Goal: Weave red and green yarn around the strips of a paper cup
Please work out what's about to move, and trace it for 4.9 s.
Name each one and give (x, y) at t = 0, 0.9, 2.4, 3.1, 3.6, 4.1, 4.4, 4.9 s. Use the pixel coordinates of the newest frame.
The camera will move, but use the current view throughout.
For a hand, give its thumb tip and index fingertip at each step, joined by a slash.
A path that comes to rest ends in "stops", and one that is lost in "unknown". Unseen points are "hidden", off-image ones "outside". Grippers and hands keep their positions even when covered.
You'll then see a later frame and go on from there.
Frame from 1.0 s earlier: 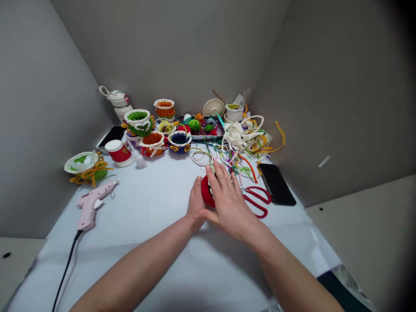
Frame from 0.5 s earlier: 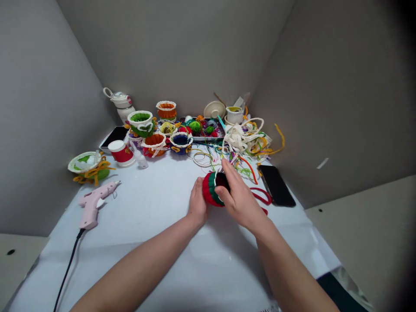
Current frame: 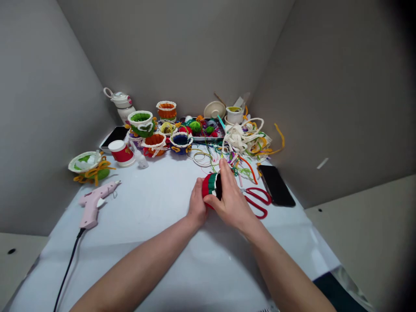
paper cup woven with red and green yarn: (212, 188) (213, 192) (204, 200) (200, 197) (197, 199) (195, 200) (191, 201) (193, 205)
green yarn strand: hidden hidden (214, 188) (214, 187) (215, 189) (212, 193) (212, 198) (206, 210)
left hand: (198, 178)/(211, 177) (202, 176)/(214, 176) (206, 212)/(217, 195) (202, 199)/(202, 184) (199, 200)/(201, 186) (200, 203)/(194, 188) (193, 209)/(198, 189) (199, 208)/(201, 203)
right hand: (202, 196)/(220, 159) (210, 196)/(213, 158) (215, 189)/(212, 193) (219, 189)/(215, 192) (220, 189)/(216, 191) (217, 193)/(214, 195) (219, 195)/(214, 198) (212, 206)/(209, 210)

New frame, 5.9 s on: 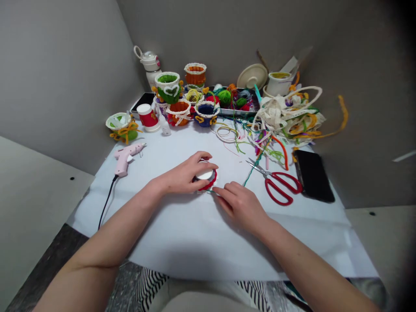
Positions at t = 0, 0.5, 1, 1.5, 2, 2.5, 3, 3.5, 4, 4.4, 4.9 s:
paper cup woven with red and green yarn: (206, 179) (201, 183) (200, 187) (198, 188) (199, 187) (199, 187) (199, 183) (200, 183) (202, 184) (202, 188) (201, 188)
green yarn strand: (214, 192) (200, 202) (196, 203) (205, 200) (218, 187) (216, 191) (211, 194) (205, 200) (203, 201) (200, 204) (209, 202)
left hand: (207, 181)/(219, 170) (204, 187)/(217, 176) (199, 189)/(214, 181) (199, 189)/(212, 181) (200, 189)/(214, 179) (203, 190)/(216, 172) (199, 185)/(215, 172) (198, 183)/(216, 177) (204, 191)/(218, 178) (202, 195)/(217, 185) (202, 195)/(217, 185)
right hand: (219, 196)/(214, 192) (212, 213)/(203, 204) (211, 221)/(197, 206) (225, 219)/(208, 202) (221, 191)/(217, 187) (217, 193)/(217, 191) (220, 198)/(214, 195) (213, 210)/(205, 204) (212, 211)/(206, 206) (210, 214)/(203, 209) (216, 204)/(211, 204)

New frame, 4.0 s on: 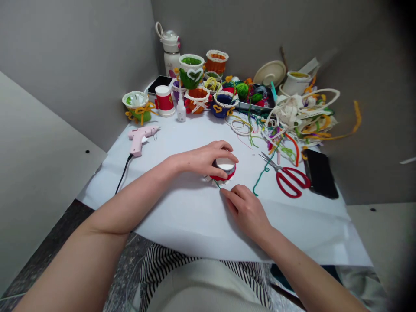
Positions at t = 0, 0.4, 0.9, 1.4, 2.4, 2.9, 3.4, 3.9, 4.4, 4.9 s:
green yarn strand: (220, 188) (216, 190) (226, 189) (234, 182) (231, 191) (235, 183) (232, 187) (226, 193) (230, 193) (238, 185)
left hand: (226, 176)/(239, 166) (223, 180)/(239, 172) (224, 180)/(238, 172) (230, 182)/(237, 168) (225, 179)/(238, 172) (230, 182)/(240, 170) (226, 174)/(239, 170) (225, 176)/(238, 174) stops
right hand: (229, 197)/(221, 193) (226, 200)/(218, 195) (233, 191)/(228, 191) (236, 183)/(233, 185) (235, 194)/(231, 194) (237, 184)/(235, 186) (242, 193)/(232, 191) (236, 204)/(226, 199) (238, 201)/(230, 200) (243, 189)/(241, 192)

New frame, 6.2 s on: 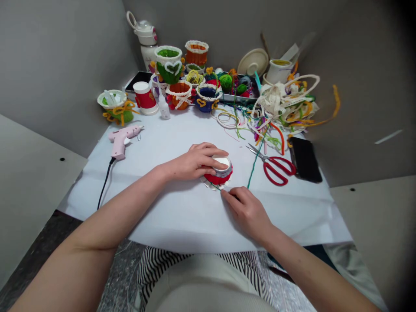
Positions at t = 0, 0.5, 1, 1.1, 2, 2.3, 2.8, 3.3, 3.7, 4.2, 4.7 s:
paper cup woven with red and green yarn: (219, 171) (222, 164) (222, 164) (222, 164) (226, 160) (228, 160) (228, 163) (227, 166) stops
green yarn strand: (220, 190) (227, 182) (230, 178) (230, 177) (233, 173) (232, 174) (225, 182) (226, 184) (224, 187) (236, 178) (241, 176)
left hand: (215, 171)/(226, 171) (216, 159)/(231, 165) (215, 161)/(230, 166) (215, 161)/(230, 166) (227, 164)/(236, 154) (232, 167)/(236, 155) (228, 174)/(235, 163) (228, 177)/(236, 168) stops
right hand: (230, 200)/(221, 193) (233, 182)/(230, 183) (236, 179)/(234, 182) (237, 178)/(235, 181) (240, 175)/(235, 175) (241, 177)/(231, 175) (233, 192)/(224, 188) (233, 193)/(227, 191) (233, 195)/(225, 192) (239, 180)/(237, 183) (243, 177)/(242, 181)

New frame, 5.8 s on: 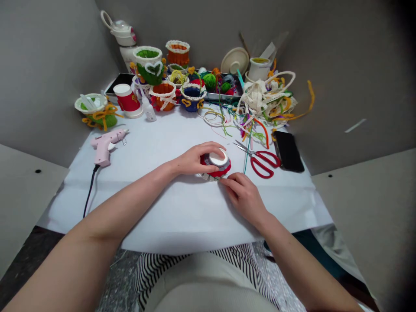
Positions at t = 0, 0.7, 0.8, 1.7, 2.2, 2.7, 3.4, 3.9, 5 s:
paper cup woven with red and green yarn: (216, 164) (217, 166) (217, 166) (217, 167) (216, 168) (216, 168) (215, 169) (214, 158) (209, 171)
green yarn strand: (218, 180) (221, 183) (222, 183) (225, 183) (218, 187) (224, 183) (223, 183) (228, 175) (233, 167)
left hand: (218, 170)/(226, 161) (216, 172)/(230, 163) (216, 173)/(229, 164) (216, 173)/(229, 165) (215, 174)/(229, 166) (215, 174)/(228, 165) (215, 174)/(228, 166) (217, 153)/(223, 140) (215, 152)/(218, 163)
right hand: (228, 185)/(218, 182) (229, 187)/(222, 185) (229, 186)/(224, 185) (233, 185)/(230, 188) (224, 189)/(224, 194) (229, 183)/(228, 187) (225, 185)/(219, 182) (232, 180)/(229, 176) (236, 169)/(236, 174)

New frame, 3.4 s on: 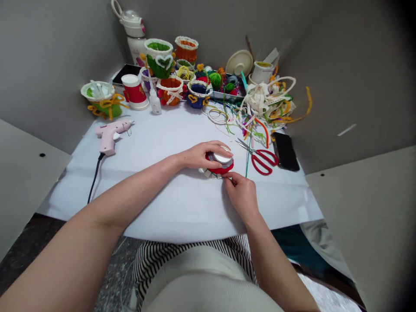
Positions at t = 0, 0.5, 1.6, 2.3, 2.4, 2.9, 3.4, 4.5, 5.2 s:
paper cup woven with red and green yarn: (220, 162) (220, 151) (215, 165) (217, 162) (217, 161) (215, 160) (221, 151) (224, 156) (221, 161)
green yarn strand: (226, 177) (232, 168) (239, 161) (246, 145) (245, 145) (241, 152) (244, 141) (234, 166) (231, 170)
left hand: (221, 167)/(234, 159) (224, 147)/(230, 135) (222, 145)/(223, 157) (218, 148)/(222, 159) (218, 147)/(221, 160) (218, 147)/(222, 160) (213, 133)/(225, 144) (221, 162)/(238, 150) (221, 164)/(235, 158)
right hand: (228, 179)/(222, 176) (236, 173)/(233, 170) (242, 162)/(241, 167) (253, 146)/(248, 148) (252, 146)/(247, 149) (243, 157)/(236, 160) (245, 144)/(235, 147) (239, 165)/(235, 159) (238, 171)/(231, 172)

